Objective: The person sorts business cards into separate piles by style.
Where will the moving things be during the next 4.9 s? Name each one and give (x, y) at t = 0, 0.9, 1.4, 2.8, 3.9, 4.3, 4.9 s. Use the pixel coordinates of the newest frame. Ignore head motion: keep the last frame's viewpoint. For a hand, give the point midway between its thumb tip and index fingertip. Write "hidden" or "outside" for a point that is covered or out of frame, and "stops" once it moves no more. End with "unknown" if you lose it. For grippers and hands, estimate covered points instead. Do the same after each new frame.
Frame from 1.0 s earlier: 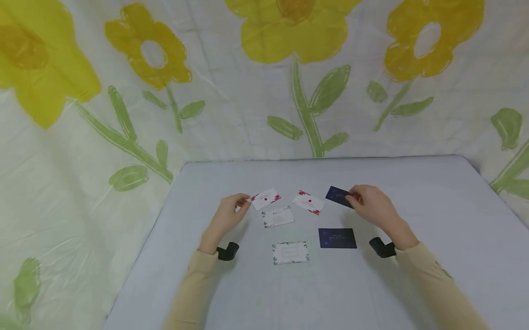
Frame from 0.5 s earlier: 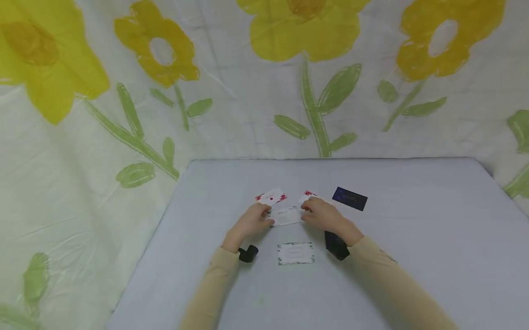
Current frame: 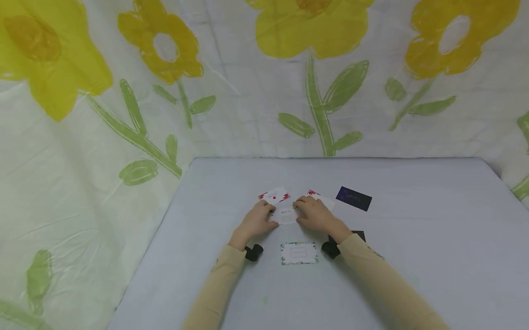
white card with green leaf border: (285, 214) (281, 218) stops
left hand: (273, 217) (266, 212) (263, 217) (263, 218) (286, 252) (286, 253) (284, 246)
right hand: (291, 212) (286, 212) (284, 216) (286, 217) (308, 251) (308, 252) (307, 244)

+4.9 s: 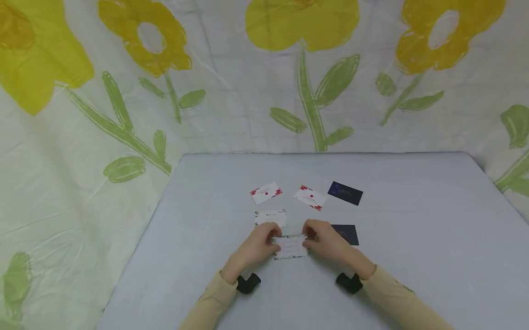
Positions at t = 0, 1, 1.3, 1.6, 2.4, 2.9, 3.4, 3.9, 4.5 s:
white card with green leaf border: (290, 247) (270, 217) (270, 217) (269, 218) (270, 219) (277, 217) stops
left hand: (277, 242) (254, 212) (255, 213) (255, 214) (256, 215) (256, 205) (296, 191) (303, 191) (299, 195)
right hand: (299, 240) (279, 209) (278, 210) (278, 211) (278, 214) (292, 196) (324, 192) (318, 205) (317, 202)

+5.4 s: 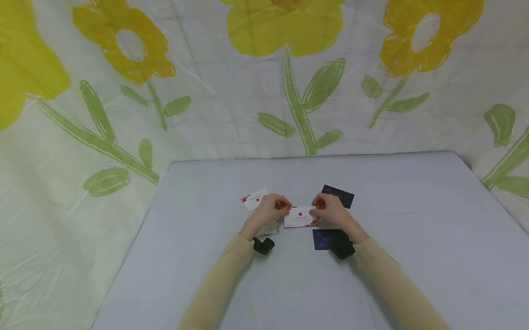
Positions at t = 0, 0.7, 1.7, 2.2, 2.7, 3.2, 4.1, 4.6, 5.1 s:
white card with red flowers: (300, 216) (300, 218) (289, 218) (289, 218) (289, 218) (289, 218) (289, 218) hidden hidden
white card with red flowers: (255, 199) (255, 199) (255, 200) (255, 200) (253, 199) (256, 200) (289, 206) (300, 219) (299, 221)
left hand: (287, 210) (285, 213) (269, 198) (242, 200) (245, 204) (248, 202) (274, 199) (284, 211) (284, 213)
right hand: (309, 210) (307, 213) (300, 197) (266, 192) (260, 194) (264, 198) (297, 197) (308, 208) (307, 211)

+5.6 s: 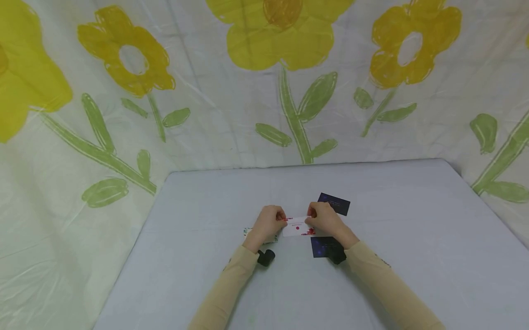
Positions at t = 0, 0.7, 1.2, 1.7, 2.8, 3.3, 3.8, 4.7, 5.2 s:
dark navy business card: (326, 247) (326, 247) (334, 247) (334, 247) (341, 230) (338, 228) stops
left hand: (282, 222) (290, 218) (317, 245) (318, 246) (324, 222) (321, 220) (321, 222) (318, 204) (324, 197)
right hand: (305, 219) (319, 213) (338, 240) (339, 245) (349, 222) (346, 221) (345, 222) (349, 206) (341, 203)

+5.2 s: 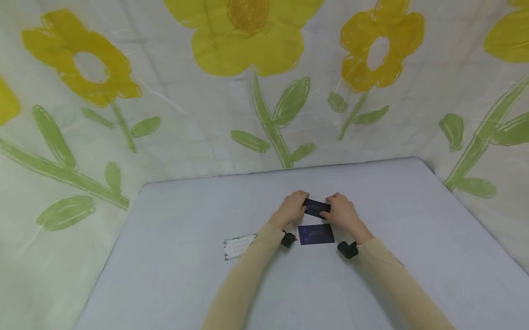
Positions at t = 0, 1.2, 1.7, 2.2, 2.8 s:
dark navy business card: (317, 208) (315, 208) (317, 223) (317, 232) (317, 232)
left hand: (305, 201) (301, 199) (301, 215) (300, 225) (300, 227)
right hand: (321, 207) (324, 202) (328, 216) (326, 224) (326, 226)

